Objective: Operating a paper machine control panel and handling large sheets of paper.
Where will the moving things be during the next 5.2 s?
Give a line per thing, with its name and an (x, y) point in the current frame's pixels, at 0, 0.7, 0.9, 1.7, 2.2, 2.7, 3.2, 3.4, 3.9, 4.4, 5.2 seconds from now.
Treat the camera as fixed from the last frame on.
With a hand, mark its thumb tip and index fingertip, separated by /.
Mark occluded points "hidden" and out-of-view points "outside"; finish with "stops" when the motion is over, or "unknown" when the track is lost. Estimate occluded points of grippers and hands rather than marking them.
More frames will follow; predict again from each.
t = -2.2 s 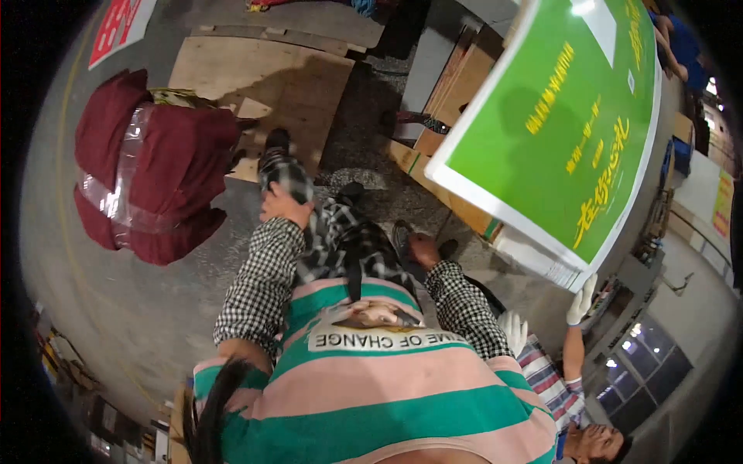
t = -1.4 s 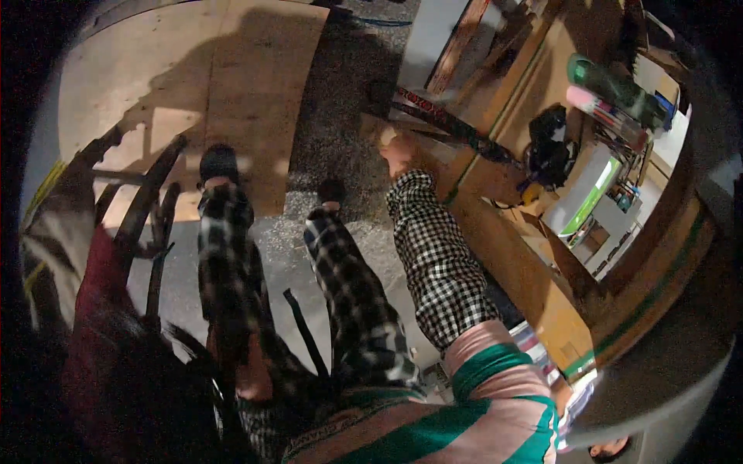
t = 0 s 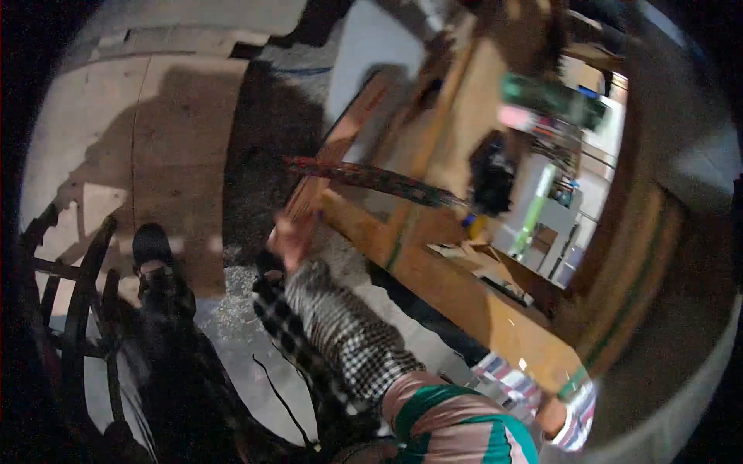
wooden plank with red markings: (334, 151) outside outside (634, 338) (621, 381) (656, 444) (656, 444) (656, 444) hidden hidden hidden
stack of green printed sheets: (603, 185) (603, 185) (603, 185) (688, 245) (681, 256) hidden hidden hidden hidden hidden hidden
right hand: (280, 212)/(291, 208) outside/(472, 436) (546, 417)/(520, 407) (668, 373)/(670, 374) (644, 373)/(636, 379) (446, 413)/(424, 414) (360, 394)/(368, 387) outside outside unknown

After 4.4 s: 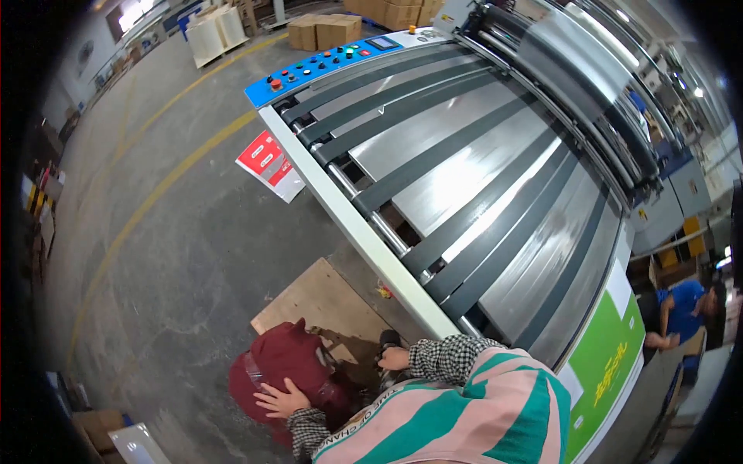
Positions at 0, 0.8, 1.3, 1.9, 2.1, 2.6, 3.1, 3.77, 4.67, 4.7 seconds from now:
left hand: (286, 382)/(261, 386) (271, 365)/(268, 368) (261, 261)/(261, 269) (302, 153)/(303, 149) (336, 146)/(343, 142) (317, 133)/(325, 132) (348, 166)/(374, 164) (338, 183)/(363, 185) (335, 202)/(354, 206) (340, 207)/(360, 210)
right hand: (378, 365)/(387, 364) (386, 319)/(386, 324) (304, 232)/(308, 237) (336, 224)/(326, 235) (344, 240)/(329, 248) (353, 235)/(362, 243) (346, 238)/(347, 251) (344, 234)/(346, 244) (378, 296)/(384, 300) (389, 311)/(395, 316)

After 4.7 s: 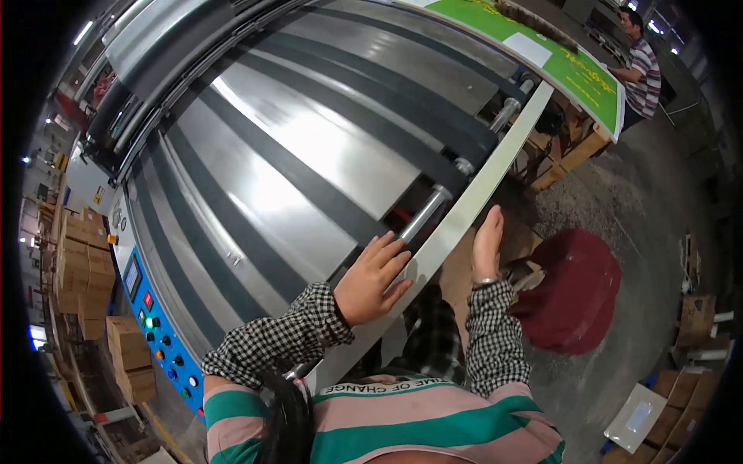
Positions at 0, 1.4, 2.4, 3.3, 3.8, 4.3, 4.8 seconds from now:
dark gray conveyor belt: (389, 72) (421, 72) (403, 79) (394, 67) (401, 79) (391, 83) (405, 79)
left hand: (407, 283)/(408, 255) (492, 122)/(481, 101) (486, 115)/(476, 92) (471, 94)/(455, 71) (467, 147)/(454, 118) (486, 112)/(474, 89) (496, 109)/(487, 84)
right hand: (496, 208)/(489, 206) (507, 158)/(502, 165) (500, 162)/(494, 173) (499, 160)/(493, 174) (503, 164)/(496, 179) (497, 171)/(494, 179) (502, 165)/(504, 173)

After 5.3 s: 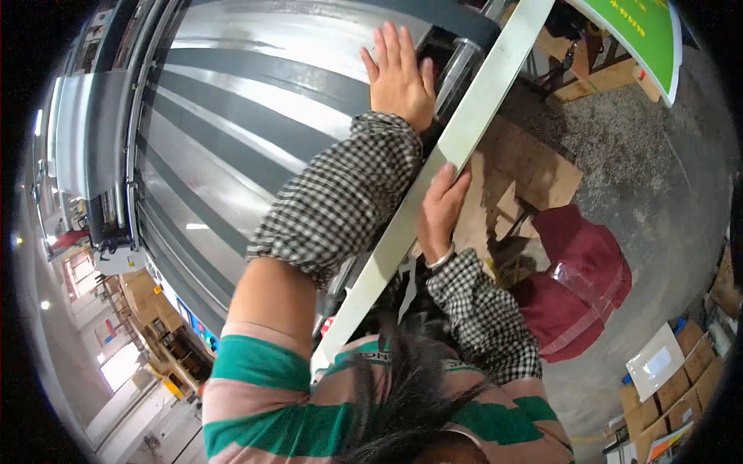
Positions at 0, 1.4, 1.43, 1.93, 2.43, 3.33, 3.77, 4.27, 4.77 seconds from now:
dark gray conveyor belt: (290, 72) (297, 64) (297, 64) (297, 64) (297, 64) (301, 62) (296, 63) (234, 82) (234, 82)
left hand: (433, 57)/(404, 26) (338, 111)/(302, 76) (341, 127)/(306, 90) (429, 253)/(424, 217) (378, 161)/(371, 135) (431, 53)/(410, 18) (431, 53)/(407, 20) (360, 202)/(329, 162) (372, 279)/(341, 259)
right hand: (451, 156)/(464, 149) (456, 159)/(472, 150) (456, 159)/(469, 152) (466, 162)/(471, 160) (459, 161)/(476, 154) (454, 168)/(468, 158) (455, 167)/(472, 159) (466, 152)/(472, 148) (476, 145)/(482, 151)

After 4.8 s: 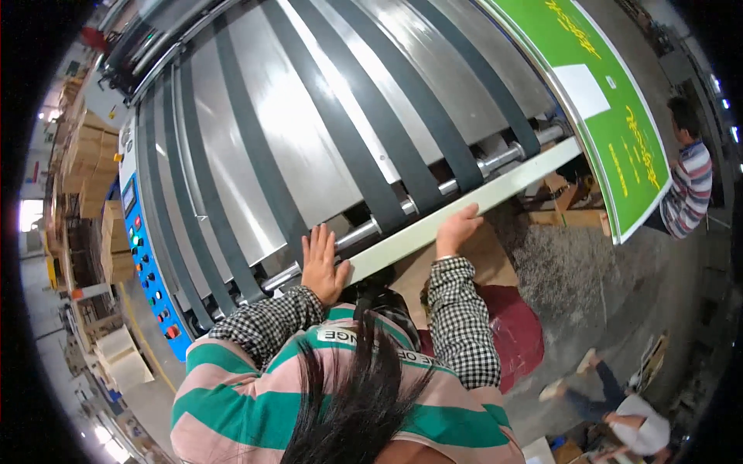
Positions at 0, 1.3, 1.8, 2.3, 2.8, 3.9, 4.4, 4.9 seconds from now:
right hand: (477, 202)/(473, 210) (480, 200)/(476, 209) (482, 196)/(478, 205) (487, 191)/(483, 201) (489, 192)/(486, 200) (487, 190)/(484, 200) (480, 193)/(474, 202) (483, 198)/(476, 209)

